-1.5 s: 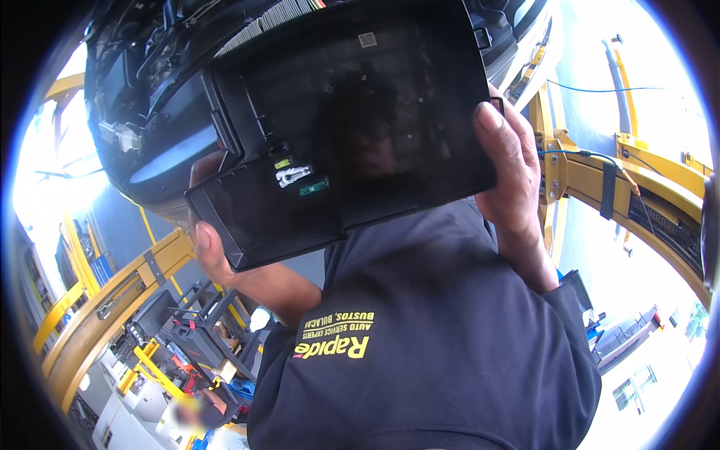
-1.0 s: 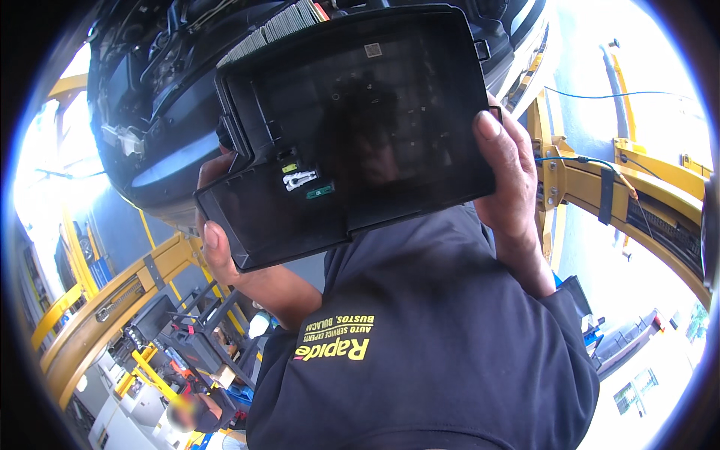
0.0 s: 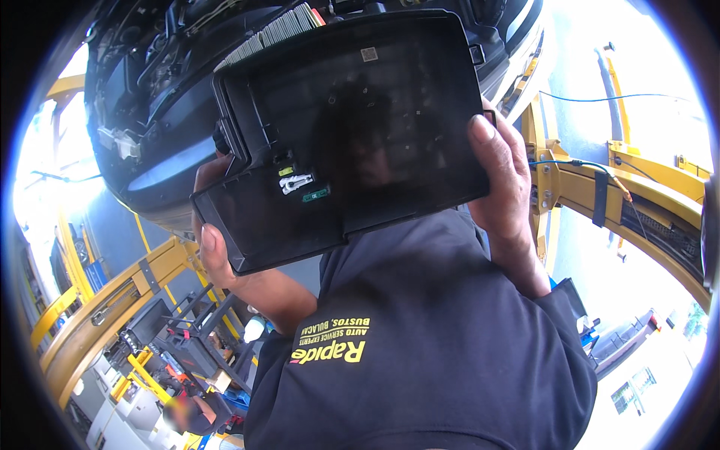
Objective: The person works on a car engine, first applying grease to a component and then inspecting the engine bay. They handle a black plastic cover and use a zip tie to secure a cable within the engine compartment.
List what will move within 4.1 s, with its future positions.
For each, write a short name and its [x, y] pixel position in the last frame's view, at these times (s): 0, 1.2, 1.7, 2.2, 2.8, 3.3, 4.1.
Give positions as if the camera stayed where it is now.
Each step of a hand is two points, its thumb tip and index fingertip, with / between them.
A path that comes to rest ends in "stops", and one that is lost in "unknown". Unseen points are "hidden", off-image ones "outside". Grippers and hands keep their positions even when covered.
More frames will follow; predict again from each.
left hand: [200, 234]/[222, 161] [203, 254]/[223, 168] [206, 251]/[221, 166] [205, 248]/[220, 165] [207, 240]/[221, 164] [210, 237]/[227, 161] [214, 237]/[231, 161]
right hand: [477, 119]/[446, 97] [476, 129]/[452, 91] stops

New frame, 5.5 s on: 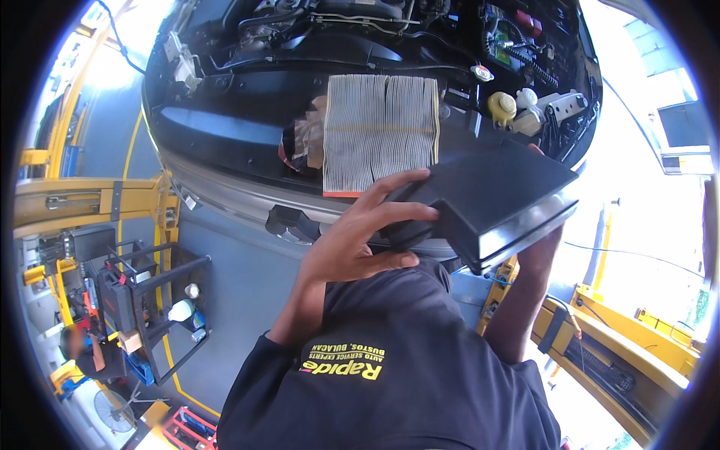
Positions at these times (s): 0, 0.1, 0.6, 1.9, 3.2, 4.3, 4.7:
black plastic fuse box cover: [486, 202] [459, 174] [393, 121] [239, 105] [271, 63] stops
pleated air filter with orange rim: [380, 130] [380, 130] [380, 130] [281, 108] [287, 79] stops
left hand: [415, 259]/[427, 211] [391, 233]/[388, 192] [391, 201]/[381, 174] [212, 141]/[220, 146] [362, 40]/[357, 34] [389, 8]/[392, 6] [388, 9]/[392, 5]
right hand: [540, 191]/[536, 159] [503, 164]/[509, 132] [456, 127]/[443, 120] [309, 137]/[319, 101] [404, 105]/[409, 103] [425, 12]/[427, 10] [423, 12]/[426, 11]

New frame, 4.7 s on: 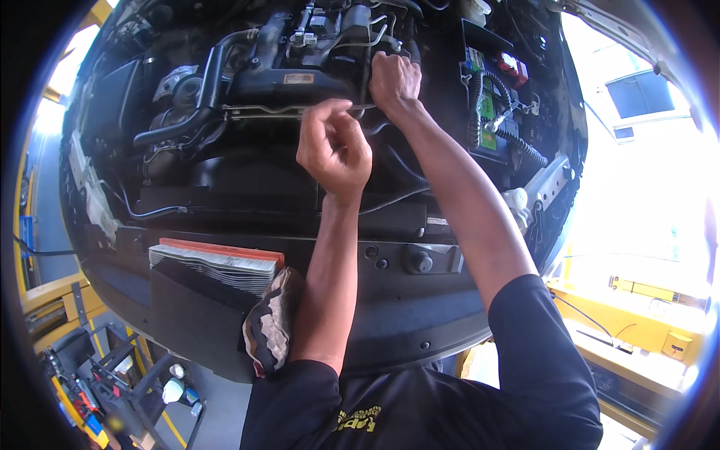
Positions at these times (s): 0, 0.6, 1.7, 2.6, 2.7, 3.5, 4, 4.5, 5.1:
left hand: [339, 110]/[345, 104] [339, 105]/[346, 99] [342, 102]/[349, 98] [346, 103]/[352, 96] [346, 103]/[352, 96] [351, 103]/[356, 96] stops

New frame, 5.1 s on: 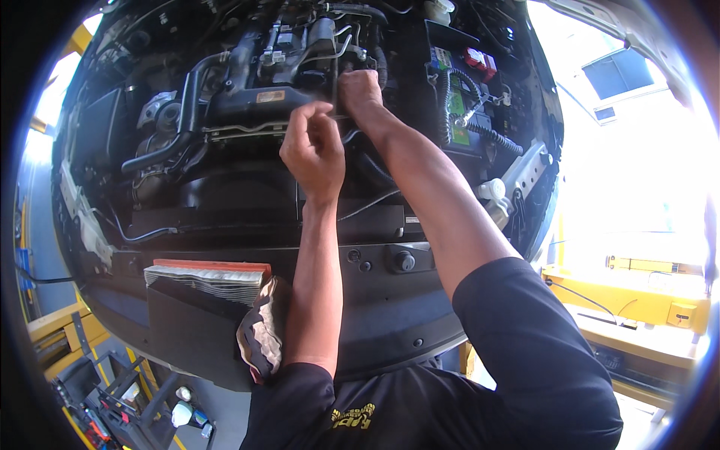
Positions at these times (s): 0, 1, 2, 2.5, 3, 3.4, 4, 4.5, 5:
left hand: [320, 114]/[328, 107] [321, 116]/[334, 109] [317, 111]/[324, 105] [308, 114]/[314, 107] [317, 115]/[322, 105] [404, 176]/[410, 172] [407, 164]/[407, 157] [396, 102]/[395, 91] [426, 198]/[415, 199]
right hand: [346, 87]/[348, 85] [347, 87]/[350, 81] [380, 57]/[380, 57] [346, 74]/[344, 78] [392, 139]/[383, 137] [428, 231]/[428, 221] [421, 254]/[414, 249] [427, 254]/[419, 254] [429, 256]/[420, 253]

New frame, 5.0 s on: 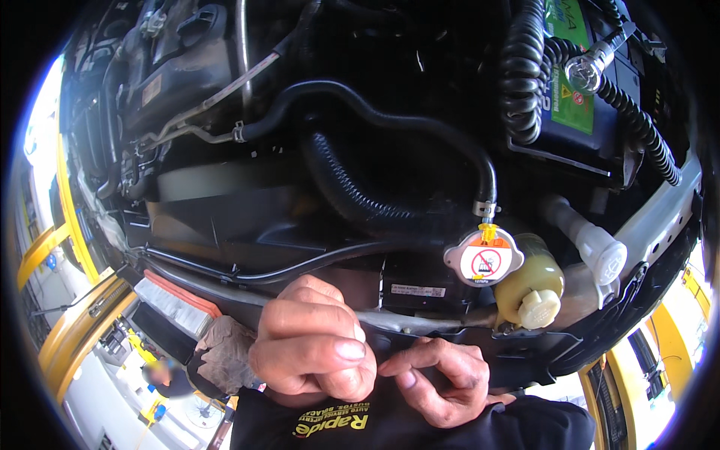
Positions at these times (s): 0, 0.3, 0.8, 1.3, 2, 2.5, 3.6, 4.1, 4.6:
left hand: [363, 360]/[342, 346] [371, 386]/[362, 372] [350, 394]/[351, 379] [351, 392]/[349, 379] [304, 419]/[322, 408] [348, 415]/[335, 400] [453, 343]/[443, 332] [453, 350]/[440, 332] [454, 342]/[449, 329]
right hand: [400, 373]/[388, 364] [396, 382]/[386, 377] [405, 386]/[393, 377] [410, 383]/[397, 379] [405, 376]/[398, 378] [408, 374]/[402, 371] [404, 373]/[418, 373] [405, 367]/[417, 370] [404, 376]/[416, 369]

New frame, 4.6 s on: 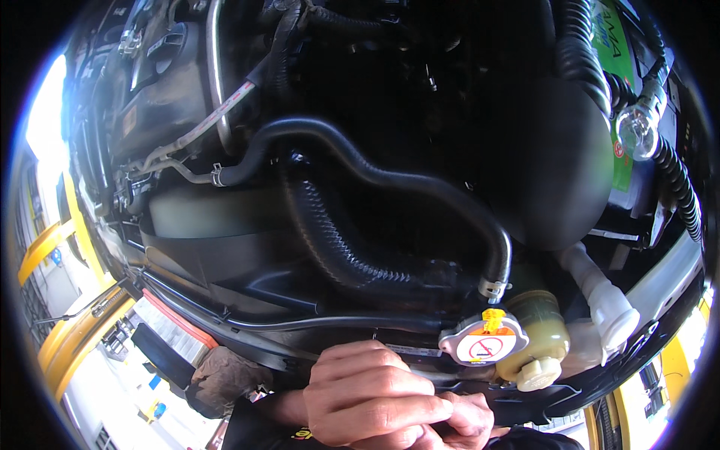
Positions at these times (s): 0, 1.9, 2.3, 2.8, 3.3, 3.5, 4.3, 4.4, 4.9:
left hand: [442, 420]/[441, 402] [458, 429]/[469, 410] [452, 398]/[438, 403] [397, 435]/[382, 424] outside outside/[375, 445] [374, 449]/[370, 437] outside/[372, 438] outside/[362, 436]
right hand: [394, 429]/[408, 421] [436, 404]/[468, 362] [428, 388]/[410, 375] [416, 368]/[410, 348] [353, 342]/[351, 329] [348, 337]/[343, 324] [346, 322]/[367, 312] [342, 325]/[366, 315] [325, 339]/[351, 327]

